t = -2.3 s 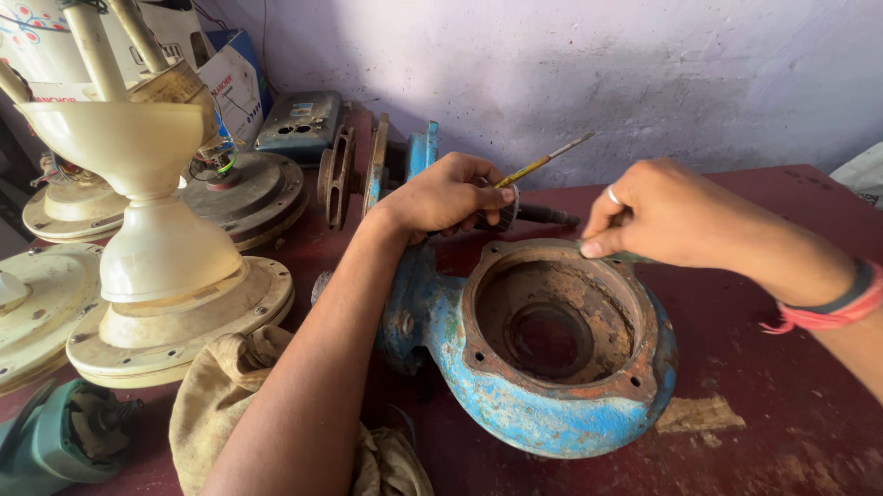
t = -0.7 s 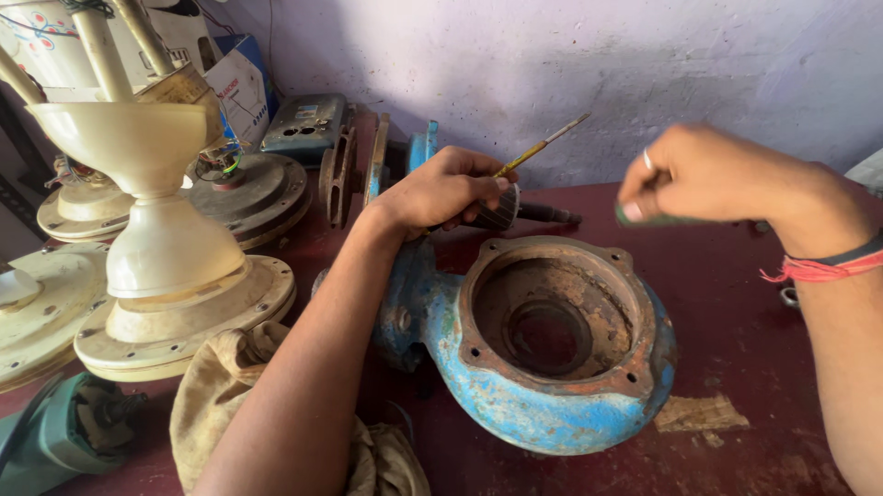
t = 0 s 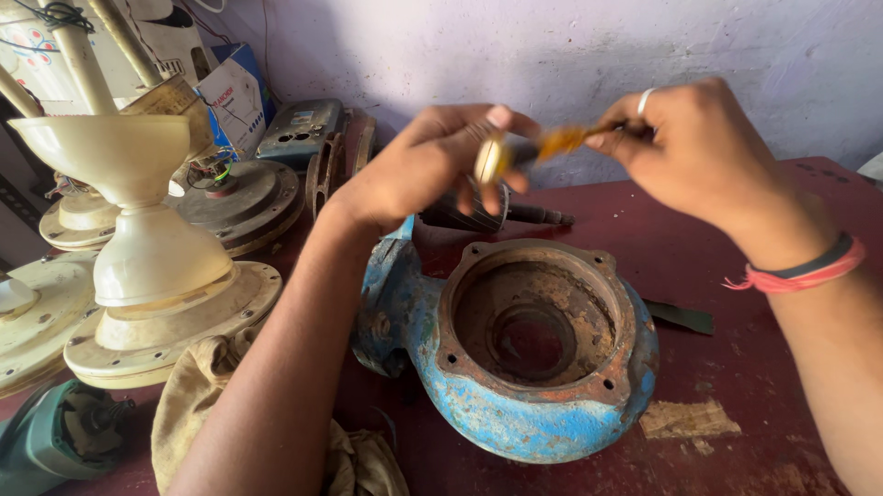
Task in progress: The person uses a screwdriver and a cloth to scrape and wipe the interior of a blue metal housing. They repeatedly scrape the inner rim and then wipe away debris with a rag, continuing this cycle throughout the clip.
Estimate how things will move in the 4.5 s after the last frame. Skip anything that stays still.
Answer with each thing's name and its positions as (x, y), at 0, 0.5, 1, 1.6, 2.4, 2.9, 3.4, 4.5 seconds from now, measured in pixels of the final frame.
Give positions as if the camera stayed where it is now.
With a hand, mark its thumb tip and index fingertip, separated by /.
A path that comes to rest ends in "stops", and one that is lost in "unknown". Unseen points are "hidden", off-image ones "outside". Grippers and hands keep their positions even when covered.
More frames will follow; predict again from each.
yellow-handled screwdriver with black tape: (555, 143) (593, 87) (630, 186) (631, 175) (626, 186) stops
left hand: (504, 121)/(527, 132) (485, 164)/(494, 156) (425, 147)/(445, 131) (423, 157)/(444, 138) (452, 169)/(473, 157) (448, 148)/(463, 143) stops
right hand: (597, 143)/(598, 131) (544, 182)/(537, 206) (522, 243)/(515, 239) (523, 244)/(523, 241) (513, 257)/(517, 256) (516, 246)/(516, 243) stops

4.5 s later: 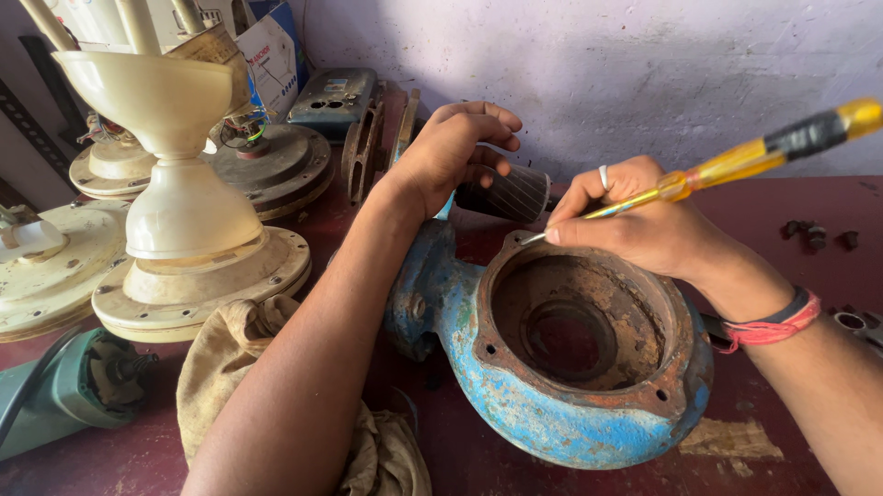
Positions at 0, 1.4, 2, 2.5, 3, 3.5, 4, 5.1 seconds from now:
yellow-handled screwdriver with black tape: (687, 182) (686, 182) (684, 190) (667, 200) (672, 191) (666, 190) (652, 203) (673, 178)
left hand: (498, 130)/(515, 126) (519, 151)/(531, 151) stops
right hand: (559, 234)/(560, 233) (550, 230)/(551, 230) (545, 237)/(544, 234) (534, 237)/(546, 241) (539, 227)/(545, 234) (534, 227)/(538, 232) (524, 226)/(528, 236) (536, 218)/(544, 230)

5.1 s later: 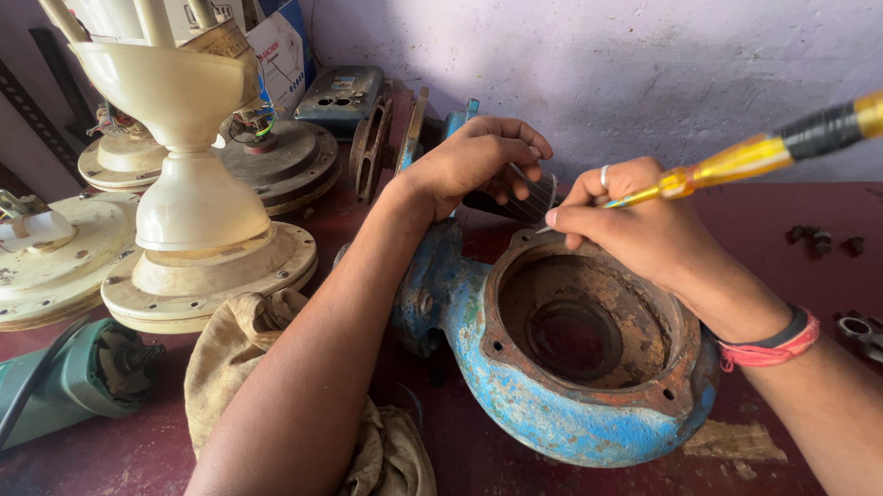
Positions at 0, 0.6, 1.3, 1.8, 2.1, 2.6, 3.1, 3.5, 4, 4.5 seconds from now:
yellow-handled screwdriver with black tape: (688, 180) (685, 190) (679, 203) (695, 191) (745, 175) (675, 203) (704, 192) (683, 195) (675, 209) (691, 196)
left hand: (533, 155)/(544, 157) (523, 189)/(557, 169) (499, 215)/(535, 211) (529, 212)/(541, 218) (517, 200)/(525, 207) (527, 176)/(540, 169) (527, 178)/(539, 173) stops
right hand: (549, 218)/(556, 230) (551, 223)/(558, 233) (546, 226)/(550, 231) (548, 206)/(545, 212) (577, 189)/(572, 193) (552, 235)/(553, 235) (554, 212)/(554, 224) (556, 232)/(562, 245) (547, 231)/(550, 233) (550, 209)/(548, 216)

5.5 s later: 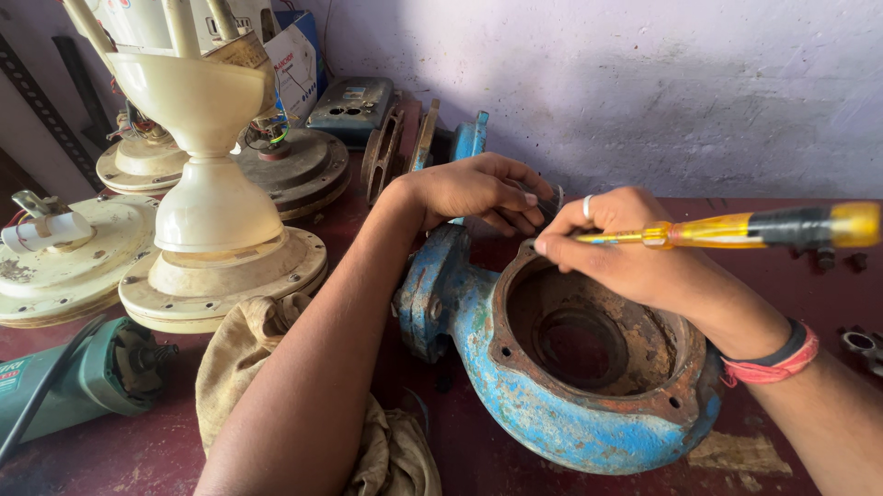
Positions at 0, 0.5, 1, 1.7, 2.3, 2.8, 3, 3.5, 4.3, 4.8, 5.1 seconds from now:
yellow-handled screwdriver with black tape: (672, 234) (674, 227) (672, 224) (695, 194) (696, 185) (690, 199) (685, 207) (683, 206) (690, 190) (692, 191) (681, 207)
left hand: (535, 199)/(550, 193) (534, 200)/(550, 198) (535, 203)/(551, 199) (531, 216)/(539, 228) (532, 216)/(540, 229) (532, 219)/(540, 230) (528, 221)/(539, 229) (514, 223)/(537, 230) stops
right hand: (544, 247)/(545, 255) (544, 243)/(545, 250) (542, 244)/(542, 248) (563, 230)/(572, 247) (561, 230)/(575, 248) (560, 234)/(578, 251) (555, 235)/(570, 251) (556, 232)/(567, 247) (549, 232)/(566, 249) (551, 235)/(571, 250) (549, 235)/(562, 248)

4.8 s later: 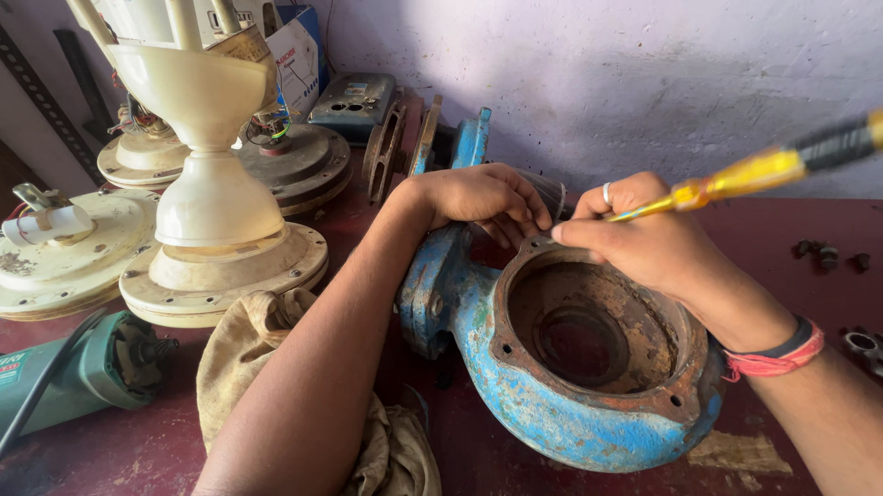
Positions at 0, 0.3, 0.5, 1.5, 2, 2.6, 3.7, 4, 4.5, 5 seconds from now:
yellow-handled screwdriver with black tape: (701, 192) (689, 207) (691, 203) (661, 161) (663, 171) (664, 178) (691, 165) (698, 172) (686, 108) (655, 115)
left hand: (524, 216)/(543, 229) (520, 220)/(542, 232) (521, 220)/(544, 231) (535, 223)/(551, 227) (535, 224)/(549, 226) (527, 230)/(548, 230) (538, 174)/(549, 171) (540, 174)/(546, 171) (531, 178)/(546, 178) (518, 223)/(566, 208)
right hand: (557, 233)/(577, 249) (556, 233)/(568, 246) (556, 233)/(568, 246) (542, 238)/(554, 244) (539, 238)/(553, 246) (539, 239)/(556, 248) (565, 186)/(569, 185) (563, 189)/(555, 182) (587, 176)/(585, 198) (582, 195)/(584, 206)

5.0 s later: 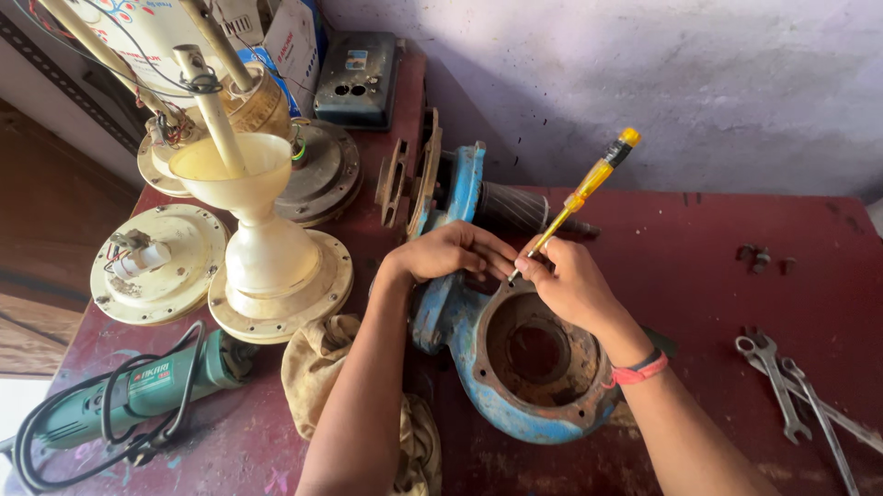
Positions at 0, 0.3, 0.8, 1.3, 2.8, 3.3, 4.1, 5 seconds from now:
yellow-handled screwdriver with black tape: (578, 198) (582, 196) (570, 186) (561, 189) (564, 186) (581, 192) (569, 186) (570, 199)
left hand: (478, 270)/(513, 256) (477, 271)/(513, 250) (472, 266)/(507, 255) (471, 259)/(502, 255) (470, 267)/(505, 258) (472, 266)/(506, 255) (457, 280)/(452, 255) (430, 263)/(436, 251)

